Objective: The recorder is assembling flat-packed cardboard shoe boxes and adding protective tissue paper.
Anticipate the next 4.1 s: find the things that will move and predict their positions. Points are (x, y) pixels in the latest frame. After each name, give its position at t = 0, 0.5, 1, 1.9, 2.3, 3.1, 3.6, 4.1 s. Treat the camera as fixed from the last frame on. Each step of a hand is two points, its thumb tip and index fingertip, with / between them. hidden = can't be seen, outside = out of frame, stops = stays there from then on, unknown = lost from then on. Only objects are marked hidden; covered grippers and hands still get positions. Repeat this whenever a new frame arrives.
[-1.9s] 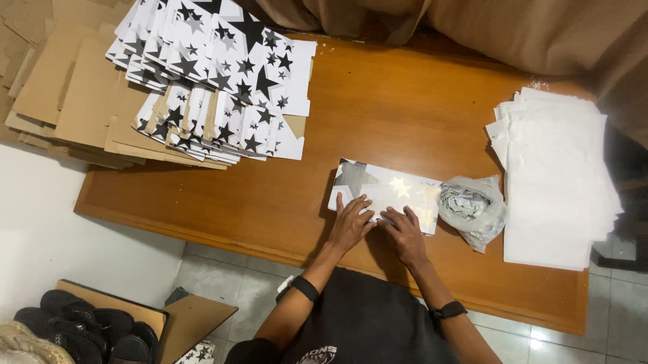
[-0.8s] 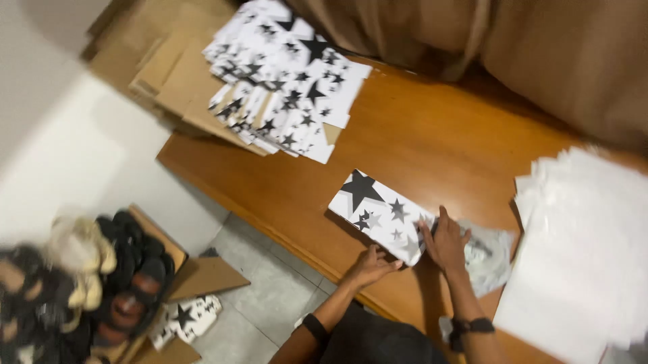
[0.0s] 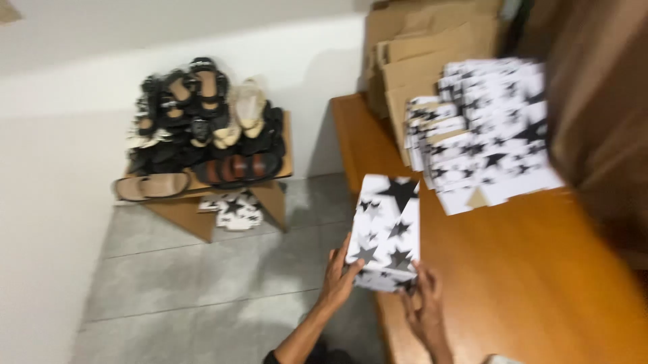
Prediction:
white shoe box with black stars: (386, 231) (267, 87) outside outside outside outside hidden hidden
left hand: (361, 261)/(349, 235) (246, 178)/(211, 136) outside outside outside outside outside (313, 129)/(319, 124)
right hand: (402, 290)/(416, 263) (303, 180)/(310, 143) outside outside outside outside outside (336, 161)/(353, 151)

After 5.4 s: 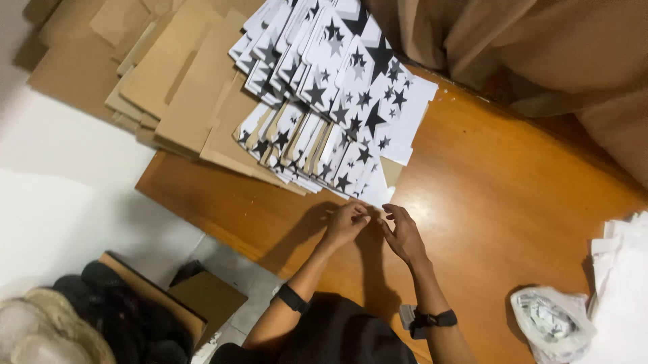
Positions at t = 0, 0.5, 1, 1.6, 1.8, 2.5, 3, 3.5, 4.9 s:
white shoe box with black stars: (362, 174) (367, 172) (367, 175) (425, 213) (470, 240) outside (508, 351) (508, 312) (502, 302)
left hand: (368, 217)/(364, 211) (374, 217)/(368, 209) (375, 228)/(366, 210) (458, 282)/(414, 228) (448, 287)/(438, 260) outside outside/(467, 342) (468, 309)/(477, 271) (488, 351)/(482, 293)
right hand: (379, 220)/(384, 206) (381, 199)/(390, 180) (392, 190)/(399, 179) (454, 250)/(439, 230) (447, 335)/(467, 282) outside (547, 340)/(535, 336) (556, 316)/(558, 302) (491, 321)/(530, 291)

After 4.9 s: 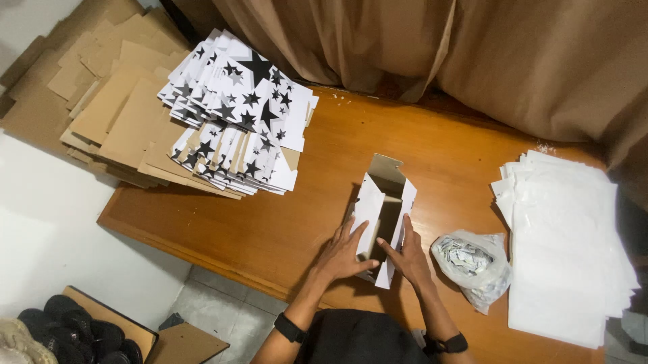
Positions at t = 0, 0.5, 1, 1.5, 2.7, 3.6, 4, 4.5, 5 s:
white shoe box with black stars: (381, 222) (378, 222) (378, 219) (368, 225) (381, 237) (390, 241) stops
left hand: (376, 263)/(364, 219) (376, 267)/(359, 232) (372, 293)/(361, 237) (343, 188)/(324, 171) (341, 239)/(324, 216) (358, 259)/(354, 224) (362, 253)/(366, 229) (361, 256)/(363, 233) (363, 262)/(364, 238)
right hand: (378, 242)/(409, 215) (372, 239)/(397, 212) (365, 234)/(394, 209) (376, 235)/(391, 201) (428, 238)/(432, 227) (401, 276)/(425, 228) (412, 276)/(416, 246) (407, 276)/(412, 250) (408, 278)/(412, 252)

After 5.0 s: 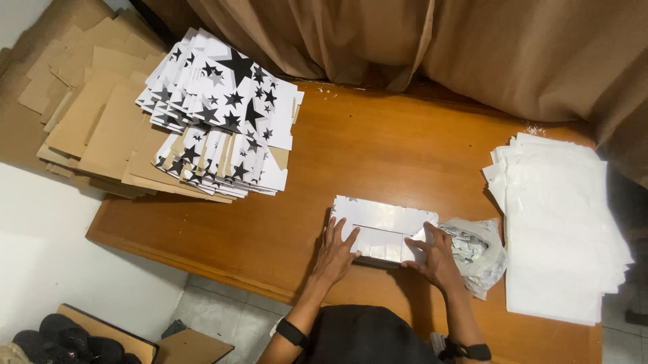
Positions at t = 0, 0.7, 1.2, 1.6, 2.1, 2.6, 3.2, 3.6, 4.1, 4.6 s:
white shoe box with black stars: (383, 232) (383, 229) (389, 194) (383, 202) (371, 232) (366, 229) (368, 221) (367, 221) (371, 237) (365, 235)
left hand: (359, 253)/(359, 229) (359, 241)/(328, 218) (353, 220)/(319, 196) (334, 228)/(317, 214) (327, 264)/(316, 242) (307, 207)/(312, 208) (339, 256)/(351, 279) (317, 199)/(313, 194) (326, 251)/(317, 250) (304, 235)/(310, 236)
right hand: (404, 266)/(408, 240) (403, 255)/(428, 227) (427, 225)/(455, 209) (422, 237)/(447, 215) (417, 260)/(423, 245) (400, 281)/(404, 262) (401, 240)/(431, 212) (410, 242)/(416, 240) (416, 243)/(431, 235) (446, 227)/(427, 224)

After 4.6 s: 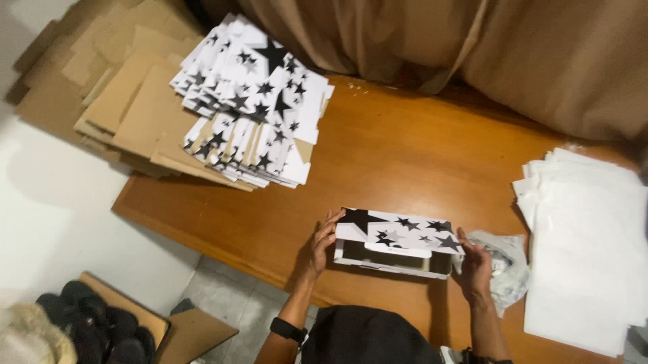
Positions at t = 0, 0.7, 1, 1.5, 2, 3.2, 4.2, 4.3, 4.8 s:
white shoe box with black stars: (395, 244) (396, 239) (400, 233) (404, 237) (406, 231) (411, 221) stops
white tissue paper sheet: (582, 253) (582, 253) (582, 253) (582, 253) (582, 253) (582, 253) (582, 253) (582, 253) (602, 271)
left hand: (333, 236)/(338, 237) (348, 212)/(351, 197) (346, 215)/(341, 205) (365, 267)/(359, 238) (361, 259)/(359, 235) (508, 338)/(510, 320) (595, 359)/(588, 335) (601, 363)/(598, 336) (636, 353)/(634, 349)
right hand: (478, 246)/(458, 240) (447, 251)/(451, 226) (447, 249)/(475, 233) (435, 283)/(460, 253) (436, 279)/(463, 256) outside outside/(617, 343) (617, 362)/(620, 346) outside

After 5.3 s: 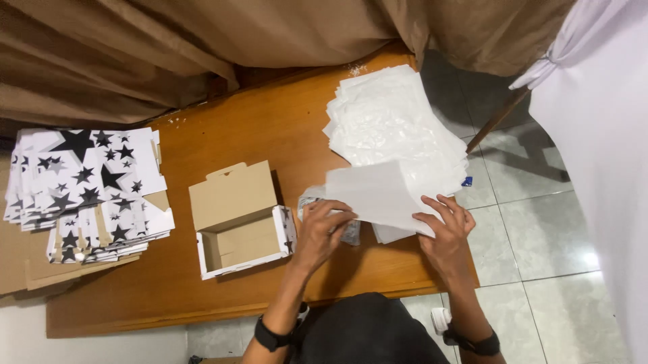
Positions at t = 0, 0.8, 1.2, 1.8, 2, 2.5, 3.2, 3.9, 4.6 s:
white tissue paper sheet: (377, 197) (258, 237) (206, 259) (250, 246) (259, 241) (257, 238) (259, 231) (248, 237) (271, 243)
left hand: (349, 222)/(353, 218) (175, 294)/(176, 293) (87, 298)/(78, 297) (146, 240)/(152, 242) (171, 228)/(171, 235) (171, 218)/(172, 228) (187, 253)/(186, 256) (183, 252)/(181, 243) (230, 259)/(224, 229)
right hand: (422, 234)/(415, 219) (205, 291)/(191, 287) (221, 278)/(211, 271) (259, 217)/(264, 214) (268, 211)/(273, 210) (274, 207)/(281, 208) (274, 231)/(286, 232) (235, 238)/(235, 220) (265, 251)/(255, 221)

